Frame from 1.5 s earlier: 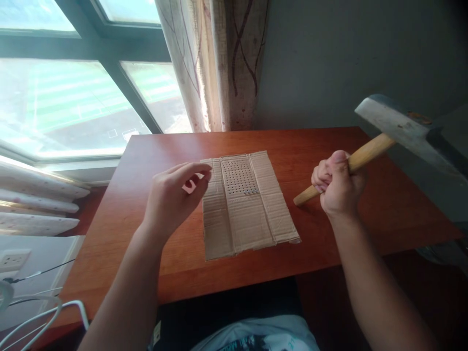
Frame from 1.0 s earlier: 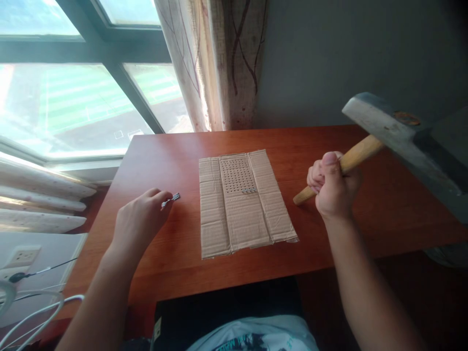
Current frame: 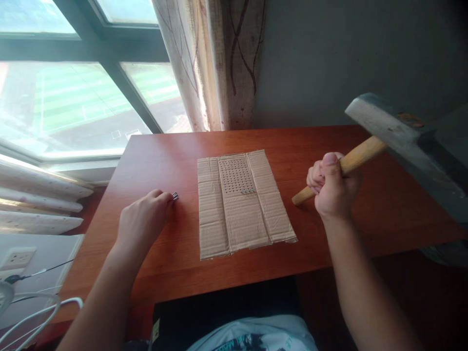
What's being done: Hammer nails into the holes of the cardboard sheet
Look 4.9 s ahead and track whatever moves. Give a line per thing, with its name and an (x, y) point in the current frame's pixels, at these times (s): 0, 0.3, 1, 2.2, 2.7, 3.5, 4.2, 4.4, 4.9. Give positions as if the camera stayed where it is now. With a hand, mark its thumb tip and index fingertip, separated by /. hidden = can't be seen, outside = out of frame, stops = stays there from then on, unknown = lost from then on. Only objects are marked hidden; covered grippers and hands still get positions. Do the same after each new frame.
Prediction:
hammer with wooden handle: (369, 148) (368, 148) (375, 153) (324, 163) (282, 181) (271, 184) (271, 186) (266, 187) (266, 191)
steel nail: (173, 199) (176, 198) (234, 186) (237, 190) stops
left hand: (171, 200)/(170, 203) (175, 200)/(173, 204) (233, 188)/(232, 189) (233, 191)/(236, 193) (235, 192)/(238, 194) (235, 194)/(238, 194) (234, 196)/(235, 185) stops
right hand: (328, 154)/(330, 179) (328, 155)/(331, 179) (331, 155)/(334, 179) (304, 172)/(314, 189) (283, 197)/(307, 212) (275, 199)/(299, 213) (272, 200)/(295, 212) (270, 202)/(289, 212) (270, 203)/(289, 215)

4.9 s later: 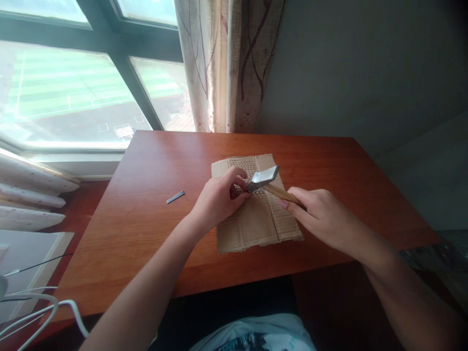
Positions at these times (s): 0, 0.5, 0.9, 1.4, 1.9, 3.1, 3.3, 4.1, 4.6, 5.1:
hammer with wooden handle: (276, 192) (323, 179) (374, 165) (370, 169) (370, 169) (371, 169) (370, 169) (292, 185) (276, 186) (279, 186)
steel nail: hidden hidden hidden hidden (178, 197) (244, 189) stops
left hand: (243, 196)/(245, 183) (242, 190)/(245, 186) (194, 172)/(195, 170) (178, 197)/(174, 199) (178, 198)/(174, 202) (240, 191)/(241, 192) (240, 191)/(242, 191) (241, 192)/(244, 194) stops

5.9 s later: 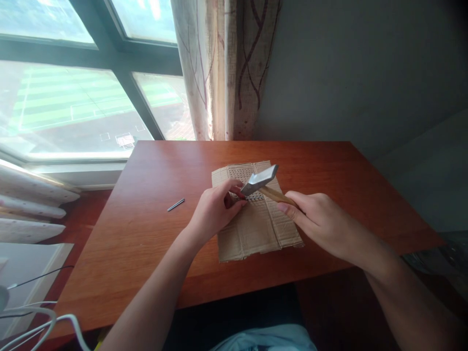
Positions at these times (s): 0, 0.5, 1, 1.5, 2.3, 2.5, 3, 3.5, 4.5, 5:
hammer with wooden handle: (273, 194) (267, 199) (361, 171) (369, 171) (363, 170) (362, 169) (363, 170) (365, 170) (359, 172) (358, 172)
steel nail: hidden hidden hidden hidden (179, 204) (180, 205) (213, 195) (241, 196) stops
left hand: (241, 204)/(242, 194) (240, 203)/(244, 185) (230, 189)/(232, 184) (180, 193)/(181, 194) (178, 206)/(177, 204) (178, 206)/(178, 207) (211, 200)/(208, 196) (235, 198)/(239, 198) stops
right hand: (277, 205)/(294, 220) (274, 208)/(288, 222) (326, 168)/(328, 191) (331, 168)/(333, 190) (327, 169)/(328, 189) (325, 169)/(329, 190) (326, 170)/(328, 191) (325, 170)/(329, 191) (322, 171)/(325, 192) (320, 173)/(323, 192)

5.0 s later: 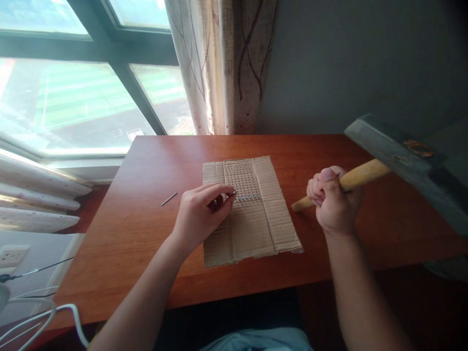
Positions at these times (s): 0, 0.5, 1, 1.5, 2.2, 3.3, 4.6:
hammer with wooden handle: (369, 171) (369, 171) (369, 171) (327, 176) (266, 192) (267, 189) (357, 168)
right hand: (323, 171)/(327, 193) (323, 171)/(328, 194) (323, 171)/(328, 193) (302, 184)/(310, 198) (274, 203)/(297, 217) (271, 203)/(293, 218) (322, 171)/(322, 188)

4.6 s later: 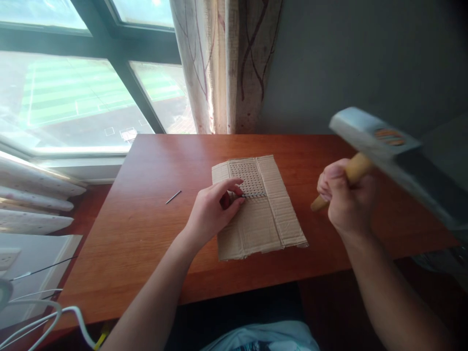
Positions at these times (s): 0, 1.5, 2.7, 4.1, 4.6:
hammer with wooden handle: (361, 165) (377, 155) (378, 156) (269, 192) (271, 189)
steel nail: (173, 197) (233, 191) (237, 194) stops
left hand: (238, 199)/(242, 187) (230, 197)/(228, 193) (232, 198)/(234, 197) stops
right hand: (328, 168)/(327, 185) (345, 154)/(338, 178) (347, 155)/(339, 179) (276, 205)/(291, 215) (274, 203)/(290, 214)

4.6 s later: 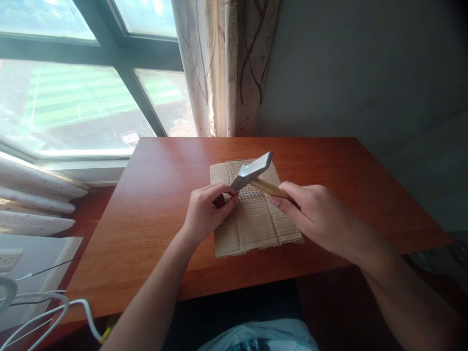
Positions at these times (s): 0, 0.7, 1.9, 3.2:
hammer with wooden handle: (268, 188) (269, 189) (313, 185) (294, 191)
left hand: (232, 198)/(235, 198) (236, 204)/(236, 193) (238, 205)/(238, 187) (235, 200)/(238, 195)
right hand: (270, 201)/(286, 212) (272, 201)/(287, 213) (301, 179)/(301, 176) (288, 182)/(289, 179)

